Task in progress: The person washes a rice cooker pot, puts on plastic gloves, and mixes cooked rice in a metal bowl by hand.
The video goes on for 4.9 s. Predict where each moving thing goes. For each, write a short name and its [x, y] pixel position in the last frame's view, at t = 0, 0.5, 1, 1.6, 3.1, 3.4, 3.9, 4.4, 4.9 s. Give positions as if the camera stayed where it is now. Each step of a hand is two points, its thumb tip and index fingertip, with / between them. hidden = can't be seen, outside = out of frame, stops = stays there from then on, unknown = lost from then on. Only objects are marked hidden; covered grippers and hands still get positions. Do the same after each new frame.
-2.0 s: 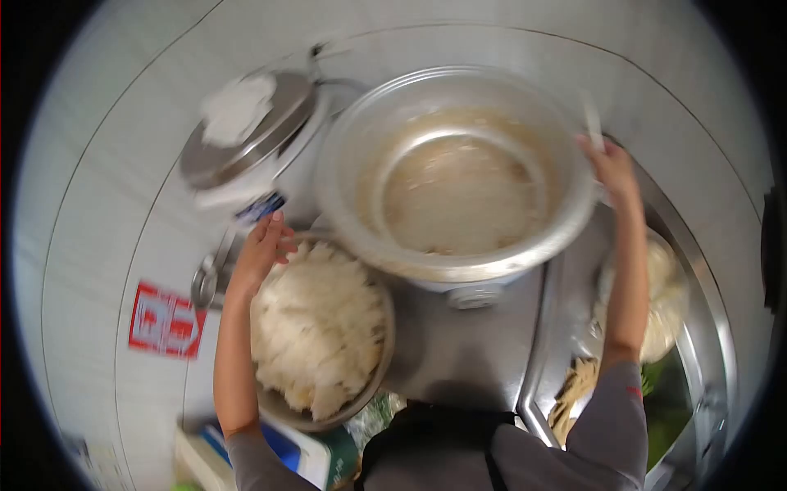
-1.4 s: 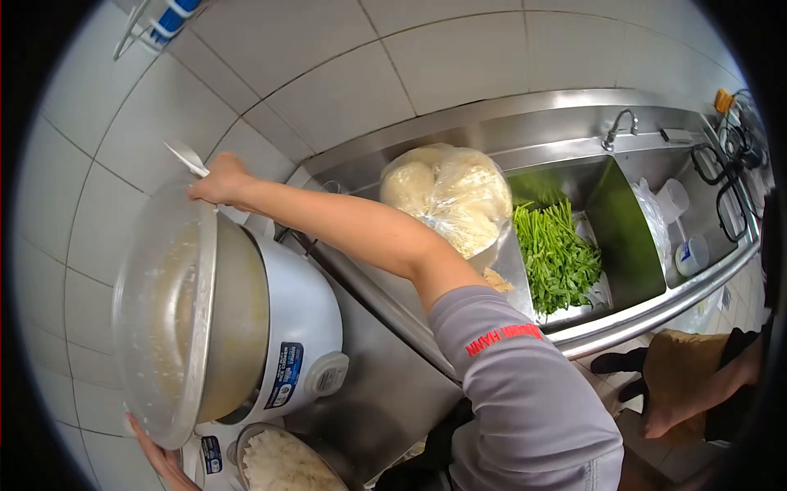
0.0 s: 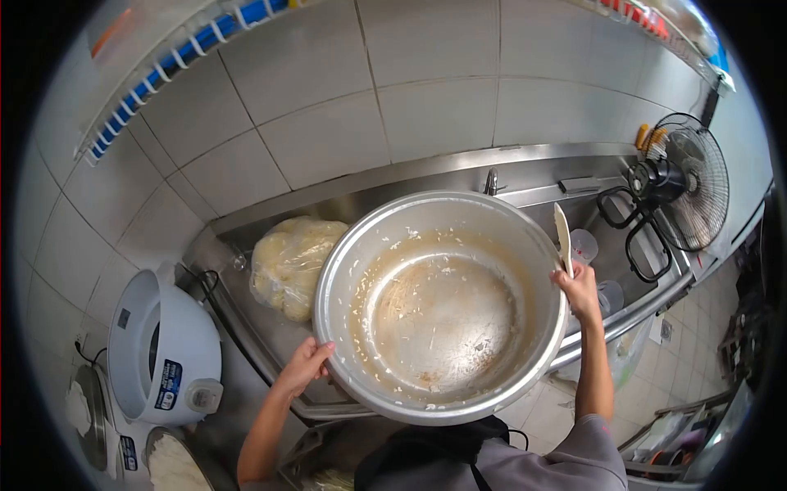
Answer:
metal rice cooker inner pot: [440, 307] [437, 302] [438, 310] [439, 306] [425, 301] [421, 297] [409, 291] [411, 295] [415, 302]
white plastic rice paddle: [563, 242] [522, 254] [516, 271] [522, 254] [467, 323] [446, 263] [434, 260] [459, 303] [473, 338]
clear plastic bag of noodles: [295, 264] [295, 264] [291, 270] [295, 268] [265, 287] stops
left hand: [329, 340]/[328, 348] [367, 333]/[361, 343] [302, 287]/[288, 296] [266, 271]/[272, 272] [381, 361]/[360, 354] [384, 358]/[359, 349] [386, 317]/[378, 305] [373, 333]/[369, 323] [374, 357]/[365, 345]
right hand: [555, 273]/[556, 276] [521, 274]/[521, 275] [519, 287]/[525, 290] [520, 273]/[532, 273] [472, 303]/[467, 302] [450, 269]/[445, 269] [448, 263]/[449, 264] [474, 305]/[472, 306] [478, 328]/[479, 326]

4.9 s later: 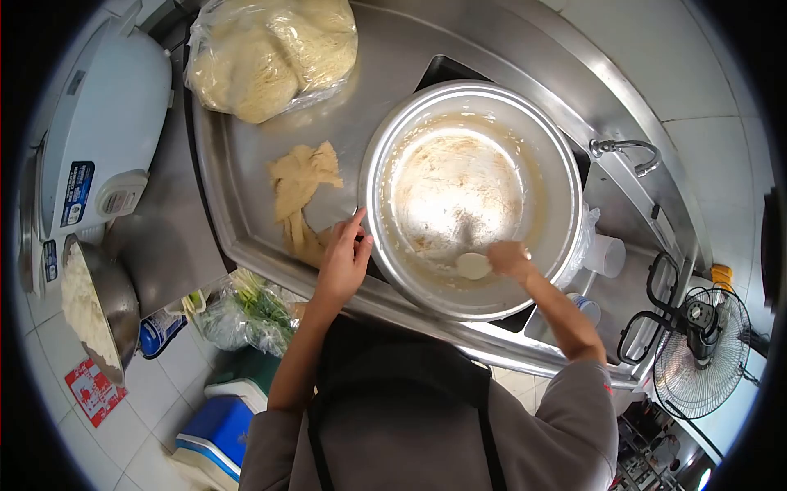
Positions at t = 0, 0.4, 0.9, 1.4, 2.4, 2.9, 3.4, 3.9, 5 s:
white plastic rice paddle: [482, 264] [430, 217] [423, 245] [425, 227] [338, 211] [255, 249] [90, 314] [504, 184] [538, 201]
left hand: [371, 239]/[367, 212] [364, 255]/[355, 228] [362, 260]/[358, 234] [446, 266]/[448, 256] [329, 256]/[337, 251] [233, 309]/[247, 303] [89, 366]/[87, 366] [501, 206]/[495, 214] [558, 181]/[553, 178]
right hand: [497, 260]/[496, 256] [449, 226]/[446, 227] [443, 253]/[442, 248] [462, 259]/[453, 243] [616, 180]/[620, 175] [535, 187]/[531, 187] [543, 182]/[547, 173] [558, 188]/[543, 184] [565, 174]/[559, 172]

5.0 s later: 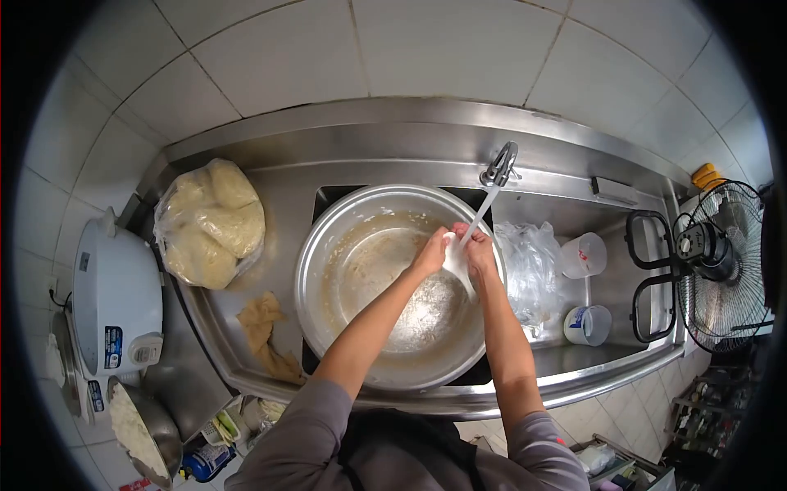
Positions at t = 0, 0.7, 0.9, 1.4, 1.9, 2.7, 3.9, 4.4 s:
white plastic rice paddle: [456, 260] [441, 255] [437, 254] [314, 282] [223, 398] [136, 455] [137, 456] hidden
left hand: [451, 237]/[449, 236] [475, 254]/[472, 250] [439, 256]/[440, 247] [296, 293]/[294, 294] [240, 440]/[240, 435] [234, 476]/[234, 472] [246, 425]/[248, 423] [247, 433]/[247, 426]
right hand: [455, 227]/[452, 228] [518, 162]/[521, 162] [526, 150]/[532, 150] [356, 304]/[355, 287] [234, 435]/[238, 418] [135, 469]/[133, 469] [391, 428]/[399, 419] [421, 298]/[429, 295]

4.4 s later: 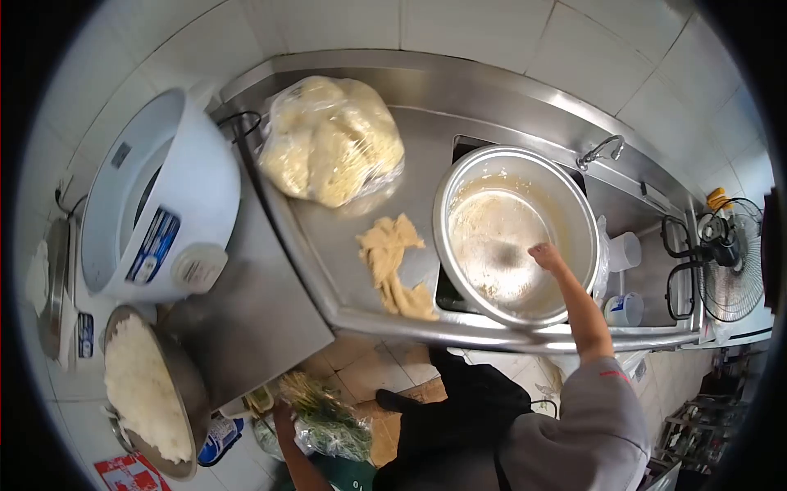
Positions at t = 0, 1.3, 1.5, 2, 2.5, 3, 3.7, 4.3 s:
left hand: [290, 408]/[287, 401] [558, 217]/[553, 213] [563, 193]/[563, 197] [574, 290]/[559, 289] [548, 219]/[542, 223] [470, 181]/[469, 176] [558, 305]/[540, 307] [544, 328]/[560, 306]
right hand: [531, 252]/[533, 253] [601, 175]/[601, 164] [588, 176]/[583, 180] [586, 184]/[582, 183] [568, 192]/[566, 191] [567, 198]/[567, 194] [564, 208]/[560, 208] [571, 192]/[566, 189]

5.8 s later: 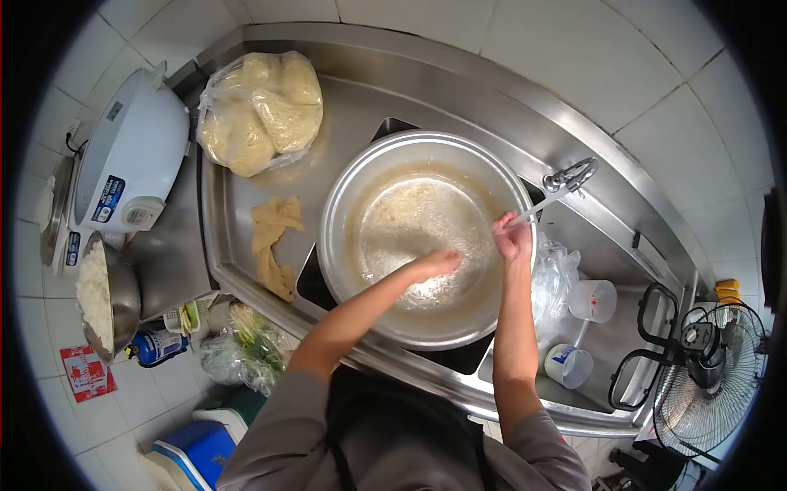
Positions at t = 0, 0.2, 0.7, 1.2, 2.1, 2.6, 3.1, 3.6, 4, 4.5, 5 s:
left hand: [461, 260]/[460, 264] [497, 208]/[505, 214] [503, 235]/[507, 235] [485, 217]/[490, 207] [264, 278]/[263, 274] [210, 260]/[214, 241] [245, 237]/[251, 227] [199, 253]/[199, 236] [156, 307]/[160, 289] [166, 368]/[172, 362] [124, 323]/[123, 309]
right hand: [513, 213]/[513, 213] [516, 213]/[507, 210] [579, 194]/[585, 191] [589, 176]/[595, 174] [292, 242]/[288, 219] [202, 238]/[208, 229] [248, 242]/[248, 234] [215, 231]/[218, 210] [63, 241]/[59, 227] [42, 217]/[44, 204] unknown

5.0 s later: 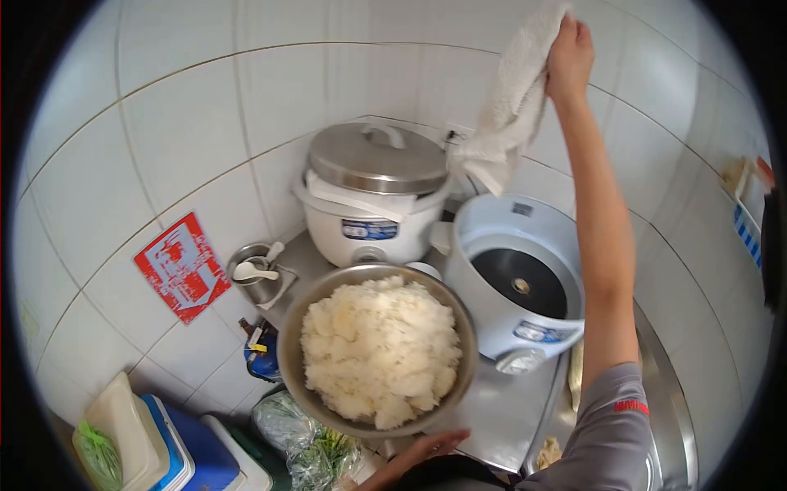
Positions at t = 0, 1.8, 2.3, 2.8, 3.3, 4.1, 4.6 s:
white towel: [510, 104] [577, 344] [393, 124] [408, 148] stops
clear plastic glove: hidden hidden hidden hidden hidden [559, 437] [547, 408]
left hand: [458, 444]/[467, 430] [559, 295]/[561, 284] [386, 115]/[371, 91] [458, 128]/[451, 96] unknown
right hand: [557, 21]/[550, 21] [572, 385]/[578, 351] [693, 381]/[707, 360] unknown

